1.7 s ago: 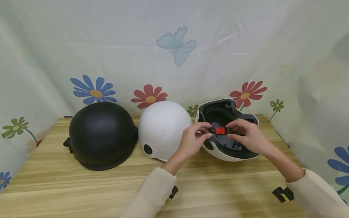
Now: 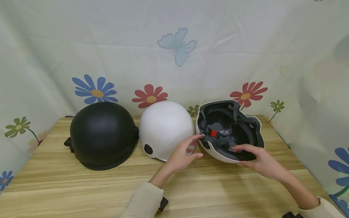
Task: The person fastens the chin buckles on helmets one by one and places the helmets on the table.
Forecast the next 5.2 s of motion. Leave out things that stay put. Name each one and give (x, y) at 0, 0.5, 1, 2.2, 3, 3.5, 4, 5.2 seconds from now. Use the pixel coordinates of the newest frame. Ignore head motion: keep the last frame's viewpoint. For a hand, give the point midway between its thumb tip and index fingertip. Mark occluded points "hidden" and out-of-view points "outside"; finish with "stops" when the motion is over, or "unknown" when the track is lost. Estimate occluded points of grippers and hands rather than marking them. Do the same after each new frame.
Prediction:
white helmet with black lining: (230, 131) (230, 130) (228, 127) (227, 123) (230, 124) (231, 126) (234, 125) (235, 127)
left hand: (198, 144) (197, 141) (196, 141) (205, 143) (212, 143) (211, 140) (211, 138) (207, 132)
right hand: (229, 155) (231, 155) (228, 145) (241, 118) (244, 121) (246, 124) (251, 122) (261, 127)

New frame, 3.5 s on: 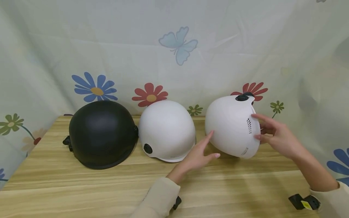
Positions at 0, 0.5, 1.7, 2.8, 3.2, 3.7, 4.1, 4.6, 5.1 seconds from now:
white helmet with black lining: (232, 127) (236, 126) (237, 128) (233, 130) (232, 133) (230, 135) (228, 136) (226, 135) (225, 132)
left hand: (212, 141) (212, 138) (208, 133) (208, 135) (208, 136) (207, 138) stops
right hand: (248, 125) (253, 123) (263, 128) (254, 141) (251, 141) (250, 142) (247, 144) (244, 143) (241, 140)

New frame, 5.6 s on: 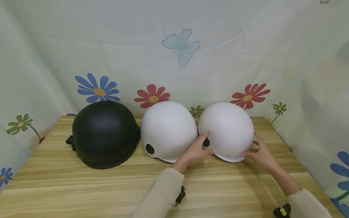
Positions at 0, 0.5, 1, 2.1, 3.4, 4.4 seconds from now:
left hand: (207, 139) (207, 141) (205, 145) (177, 151) (142, 140) (143, 141)
right hand: (242, 140) (242, 139) (235, 142) (227, 147) (215, 152) (196, 143)

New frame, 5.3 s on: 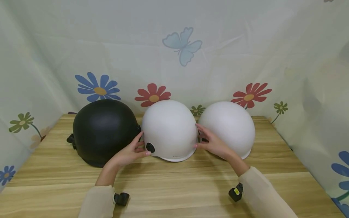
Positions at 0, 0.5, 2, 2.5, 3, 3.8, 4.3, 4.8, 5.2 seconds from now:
white helmet with black lining: (170, 130) (169, 130) (171, 124) (171, 123) (172, 124) (175, 124) (176, 123) (178, 122) (179, 123)
left hand: (144, 140) (143, 140) (146, 130) (148, 129) (150, 131) (154, 129) (157, 127) (162, 125) (167, 126)
right hand: (191, 133) (190, 134) (195, 132) (195, 131) (194, 129) (196, 129) stops

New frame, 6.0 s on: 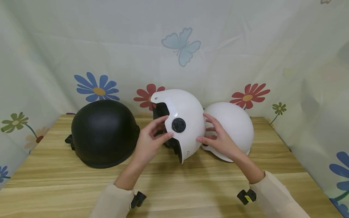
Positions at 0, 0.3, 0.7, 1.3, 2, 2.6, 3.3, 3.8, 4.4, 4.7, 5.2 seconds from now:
left hand: (168, 124) (170, 123) (172, 120) (176, 118) (178, 124) (178, 130) (175, 137) (158, 131) (140, 127) (140, 129) (143, 135)
right hand: (196, 125) (197, 123) (198, 123) (199, 124) (198, 125) (198, 126) (197, 126) (196, 129) (195, 133) stops

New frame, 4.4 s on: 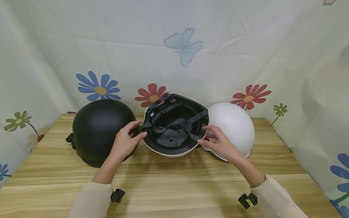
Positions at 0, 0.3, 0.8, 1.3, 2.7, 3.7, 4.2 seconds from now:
white helmet with black lining: (176, 125) (176, 125) (176, 126) (176, 129) (176, 134) stops
left hand: (142, 127) (142, 129) (144, 135) (139, 128) (135, 125) (136, 131) (131, 132)

